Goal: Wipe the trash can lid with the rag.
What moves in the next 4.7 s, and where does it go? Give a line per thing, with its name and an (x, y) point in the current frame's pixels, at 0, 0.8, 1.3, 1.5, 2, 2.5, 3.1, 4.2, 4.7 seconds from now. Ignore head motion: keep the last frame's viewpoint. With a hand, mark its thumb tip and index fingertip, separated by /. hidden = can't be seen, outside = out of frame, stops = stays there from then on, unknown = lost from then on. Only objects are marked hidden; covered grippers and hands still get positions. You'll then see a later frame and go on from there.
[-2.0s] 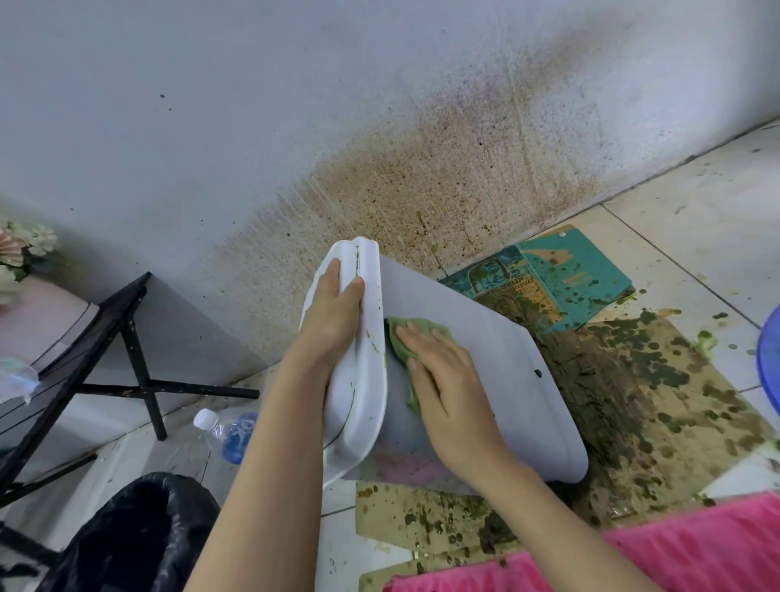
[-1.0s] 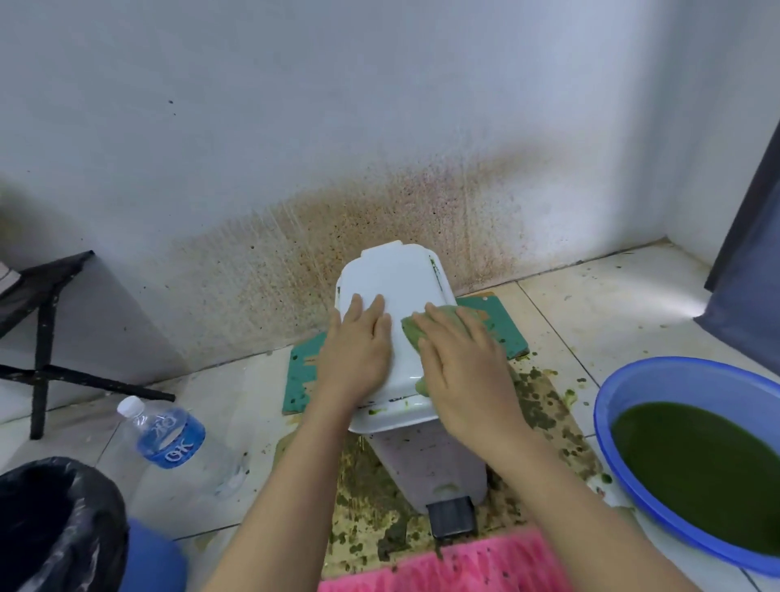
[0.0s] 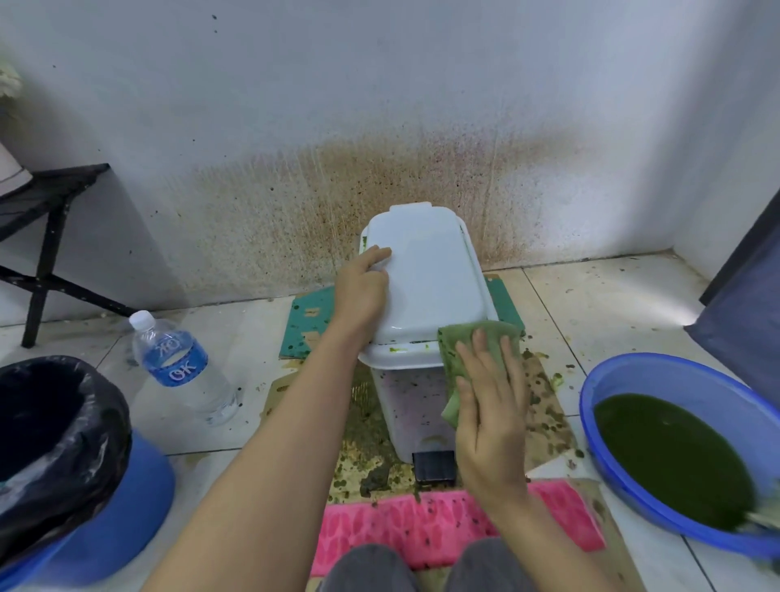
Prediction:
grey pedal trash can with white lid: (424, 336) (422, 336) (421, 315) (425, 301) (426, 291) (430, 295) (425, 289) (430, 288) (431, 293)
green rag with dots: (475, 356) (460, 351) (456, 259) (456, 221) (458, 258) (417, 283) (423, 236) (439, 259) (452, 344)
left hand: (379, 280)/(390, 252) (383, 275)/(392, 260) (400, 251)/(387, 221) (400, 204)/(394, 196) (398, 182)/(397, 189) (394, 196)/(395, 194) (387, 184)/(397, 184) (389, 182)/(381, 175) (418, 232)/(389, 211)
right hand: (464, 377)/(462, 338) (460, 381)/(446, 333) (445, 270)/(443, 236) (448, 235)/(446, 201) (447, 263)/(453, 234) (410, 308)/(384, 280) (409, 250)/(396, 219) (438, 270)/(425, 234) (467, 362)/(435, 335)

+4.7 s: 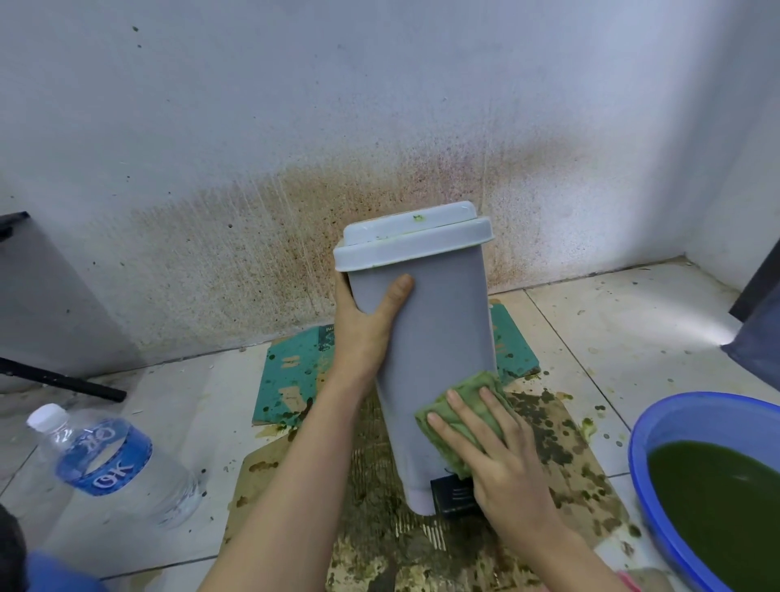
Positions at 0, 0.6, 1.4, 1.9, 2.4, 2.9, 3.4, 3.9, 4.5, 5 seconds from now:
grey pedal trash can with white lid: (430, 354) (424, 325) (425, 333) (422, 333) (427, 331) (431, 331) (423, 330) stops
green rag with dots: (463, 417) (426, 311) (448, 444) (464, 402) (456, 425) (446, 476) (436, 431) (476, 431) (507, 466) (451, 479)
left hand: (406, 277)/(366, 249) (393, 271)/(372, 257) (420, 307)/(368, 277) (419, 312)/(372, 281) (421, 312)/(369, 284) (428, 323)/(365, 289) (417, 317)/(368, 290) (420, 318)/(377, 292) (415, 313)/(374, 295) (419, 325)/(380, 304)
right hand: (486, 441)/(441, 407) (420, 321)/(416, 293) (452, 450)/(416, 437) (475, 422)/(448, 388) (476, 461)/(449, 422) (400, 512)/(402, 498) (469, 469)/(435, 434) (508, 459)/(472, 430) (532, 499)/(501, 460) (483, 519)/(446, 479)

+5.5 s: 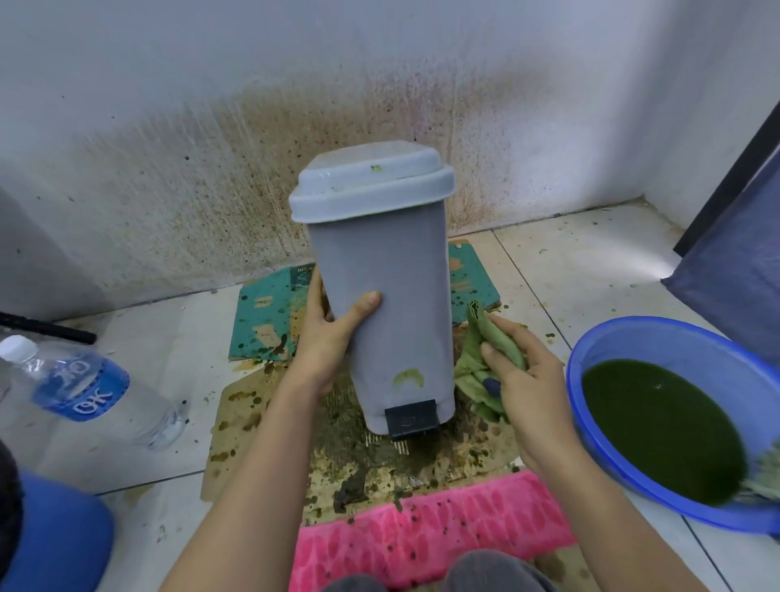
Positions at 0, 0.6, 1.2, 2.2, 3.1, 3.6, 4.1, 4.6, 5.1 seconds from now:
grey pedal trash can with white lid: (384, 283) (388, 333) (383, 400) (386, 331) (386, 323) (396, 317) (393, 320) (382, 328) (363, 336)
green rag with dots: (487, 364) (493, 408) (511, 480) (427, 243) (434, 272) (404, 176) (458, 240) (483, 275) (481, 257)
left hand: (379, 293)/(343, 260) (385, 418)/(351, 355) (499, 456)/(473, 442) (322, 228)/(314, 211) (321, 231)/(315, 209) (321, 232)/(315, 209) (321, 235)/(300, 265) (341, 219)/(336, 253) (294, 236)/(297, 276)
right hand: (481, 345)/(485, 310) (501, 393)/(485, 362) (548, 432)/(472, 394) (362, 245)/(369, 201) (417, 258)/(423, 214) (403, 159)/(393, 161) (441, 225)/(433, 215) (476, 262)/(470, 244) (499, 227)/(494, 223)

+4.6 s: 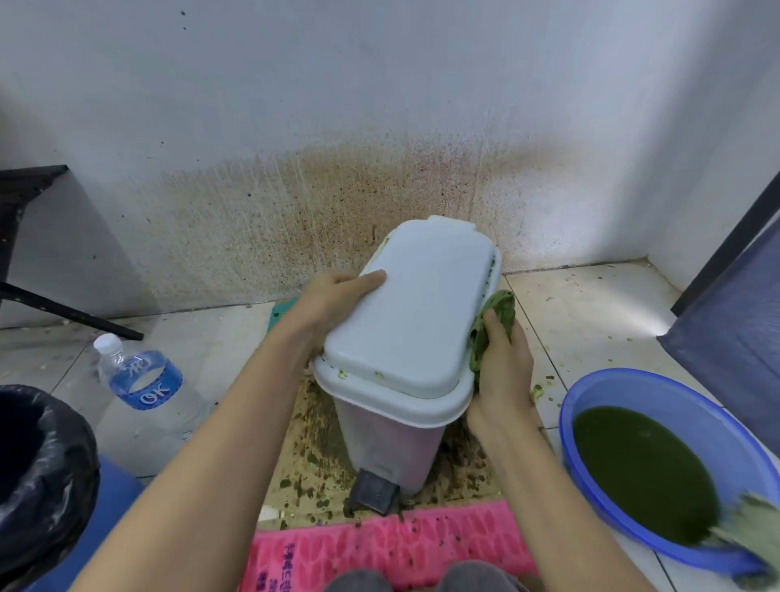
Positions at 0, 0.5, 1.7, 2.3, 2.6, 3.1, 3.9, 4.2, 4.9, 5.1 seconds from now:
grey pedal trash can with white lid: (408, 360) (391, 365) (379, 365) (387, 364) (387, 361) (355, 354) (345, 360) (349, 358) (313, 372) (320, 375)
green rag with dots: (491, 327) (492, 310) (511, 362) (463, 285) (487, 282) (459, 296) (368, 337) (415, 365) (365, 362) (327, 351)
left hand: (386, 274)/(378, 298) (347, 282)/(346, 313) (293, 294)/(298, 303) (396, 272)/(373, 249) (396, 278)/(377, 255) (384, 247)/(384, 264) (363, 246)/(343, 251) (406, 252)/(380, 252) (291, 266)/(289, 259) (289, 266)/(286, 256)
right hand: (487, 317)/(484, 302) (508, 289)/(504, 283) (536, 328)/(516, 335) (439, 258)/(443, 257) (486, 251)/(477, 254) (469, 255)/(448, 256) (364, 331)/(368, 306) (424, 352)/(423, 337) (340, 351)/(340, 328) (294, 340)/(296, 312)

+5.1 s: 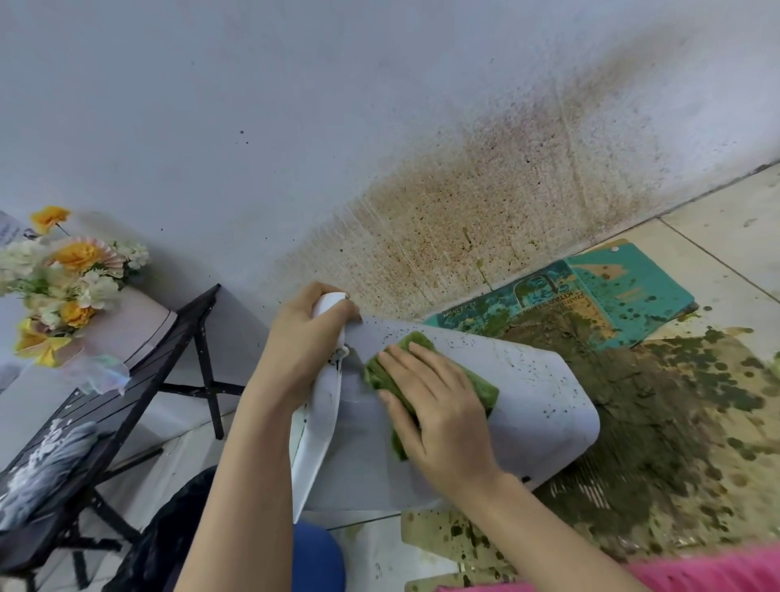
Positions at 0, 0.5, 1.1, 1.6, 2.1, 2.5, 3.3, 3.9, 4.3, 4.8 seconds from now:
grey pedal trash can with white lid: (433, 415) (434, 406) (435, 412) (421, 415) (435, 412) (436, 412) (452, 405) (449, 391) (480, 381) (508, 377)
green rag with dots: (427, 388) (535, 382) (403, 356) (478, 346) (593, 404) (620, 470) (452, 359) (496, 384) (652, 393) (682, 341)
left hand: (360, 310)/(354, 301) (369, 302)/(367, 293) (354, 310)/(358, 305) (337, 318)/(342, 310) (351, 305)/(353, 299) (359, 301)/(361, 297) (381, 266)/(388, 288) (434, 237)/(434, 261) (557, 237)/(553, 248) (436, 267)/(420, 274)
right hand: (387, 386)/(383, 355) (531, 360)/(526, 343) (369, 321)/(357, 306) (474, 322)/(467, 333) (574, 399)/(580, 375) (605, 462)/(599, 431) (440, 353)/(434, 328) (507, 398)/(480, 371) (660, 347)/(651, 337) (673, 305)/(655, 274)

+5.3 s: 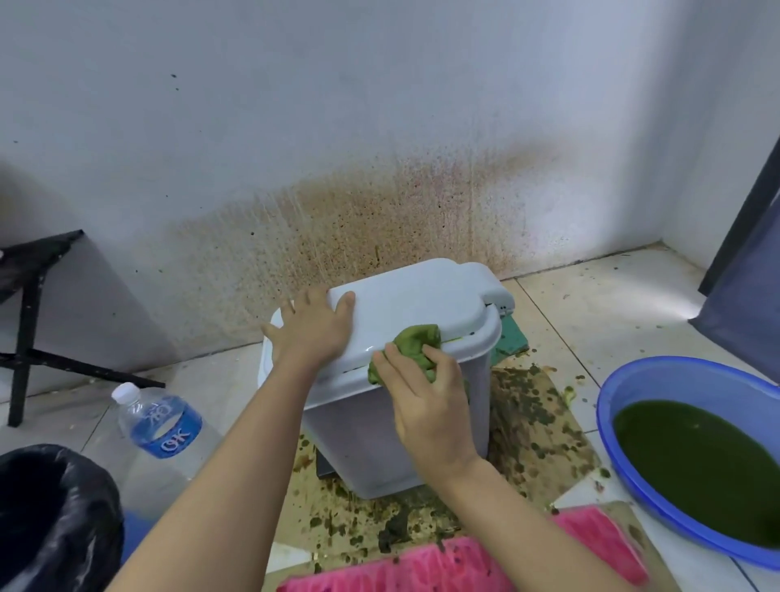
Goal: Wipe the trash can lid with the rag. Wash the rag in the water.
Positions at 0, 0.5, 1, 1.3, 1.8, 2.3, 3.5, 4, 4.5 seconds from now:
grey pedal trash can with white lid: (385, 376) (395, 379) (395, 379) (400, 377) (400, 378) (386, 378) (456, 394) stops
green rag with dots: (409, 352) (493, 344) (420, 311) (442, 272) (400, 344) (600, 432) (685, 442) (682, 433) (706, 445)
left hand: (346, 292)/(322, 286) (345, 296)/(324, 287) (332, 297)/(324, 283) (332, 297)/(324, 281) (336, 302)/(321, 281) (350, 289)/(343, 283) (688, 470)/(679, 433) (689, 476)/(684, 445) (697, 455)/(696, 448)
right hand: (407, 370)/(385, 350) (487, 333)/(476, 308) (403, 289)/(399, 289) (439, 250)/(443, 262) (377, 342)/(382, 332) (653, 392)/(576, 390) (698, 493)/(692, 438) (721, 497)/(693, 441) (727, 488)/(701, 431)

